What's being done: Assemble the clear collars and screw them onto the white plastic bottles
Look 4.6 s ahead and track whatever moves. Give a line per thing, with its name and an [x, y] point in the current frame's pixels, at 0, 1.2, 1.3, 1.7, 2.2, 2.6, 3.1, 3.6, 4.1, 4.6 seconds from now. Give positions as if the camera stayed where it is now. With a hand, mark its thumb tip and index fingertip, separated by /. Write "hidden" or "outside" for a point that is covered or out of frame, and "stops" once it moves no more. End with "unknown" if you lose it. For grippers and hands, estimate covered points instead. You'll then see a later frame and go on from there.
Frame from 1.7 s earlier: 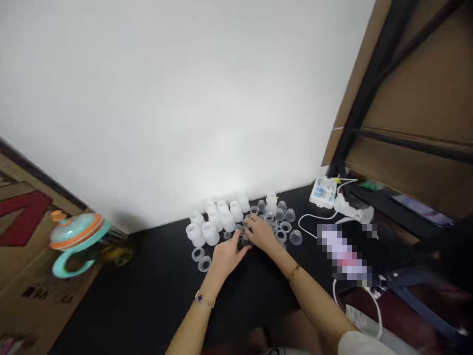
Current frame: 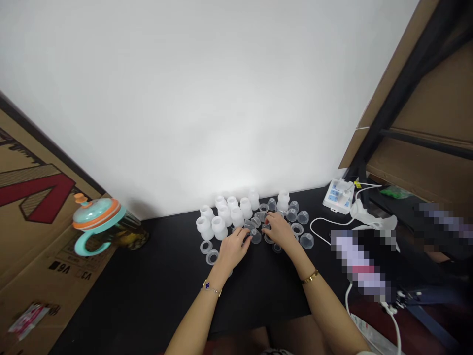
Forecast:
clear plastic collar ring: [268, 238] [268, 238] [268, 238] [268, 238] [268, 238] [268, 238] [268, 238] [261, 246] [247, 230] [245, 228]
left hand: [250, 236]/[250, 231] [252, 240]/[255, 230] [252, 240]/[255, 230] [241, 231]/[244, 224] [244, 235]/[243, 232] [239, 231]/[238, 237] [263, 248]/[266, 238] [264, 252]/[262, 250] [251, 234]/[244, 219] [247, 230]/[240, 218]
right hand: [265, 228]/[265, 225] [260, 223]/[259, 219] [260, 223]/[260, 219] [261, 223]/[259, 221] [260, 224]/[257, 221] [261, 225]/[259, 225] [261, 220]/[260, 221] stops

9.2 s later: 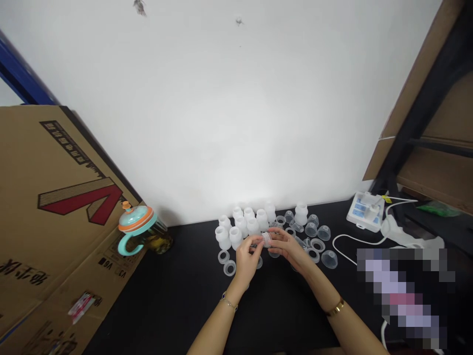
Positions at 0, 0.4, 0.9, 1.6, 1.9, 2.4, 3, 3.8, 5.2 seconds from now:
right hand: [270, 241]/[268, 231] [269, 241]/[268, 232] [271, 237]/[270, 231] [272, 236]/[274, 237] [272, 236]/[273, 239] [272, 236]/[274, 239] [268, 239]/[273, 243] [267, 241]/[265, 233] [267, 242]/[263, 240]

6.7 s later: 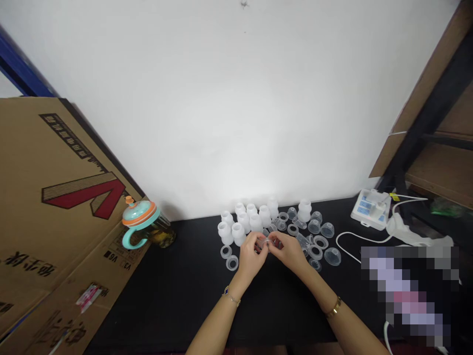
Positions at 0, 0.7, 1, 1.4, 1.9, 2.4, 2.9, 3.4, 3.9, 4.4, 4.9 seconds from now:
left hand: [265, 242]/[266, 241] [266, 240]/[268, 239] [265, 241]/[267, 239] [264, 243]/[267, 240] [264, 243]/[267, 241] [263, 243]/[267, 242] [261, 238]/[264, 235] stops
right hand: [270, 243]/[268, 243] [270, 241]/[267, 238] [269, 241]/[265, 237] [269, 241]/[264, 239] [269, 241]/[265, 240] [269, 243]/[265, 241] [267, 242]/[263, 235] [269, 240]/[266, 230] [268, 239]/[263, 233] [270, 238]/[265, 234] [269, 238]/[266, 236]

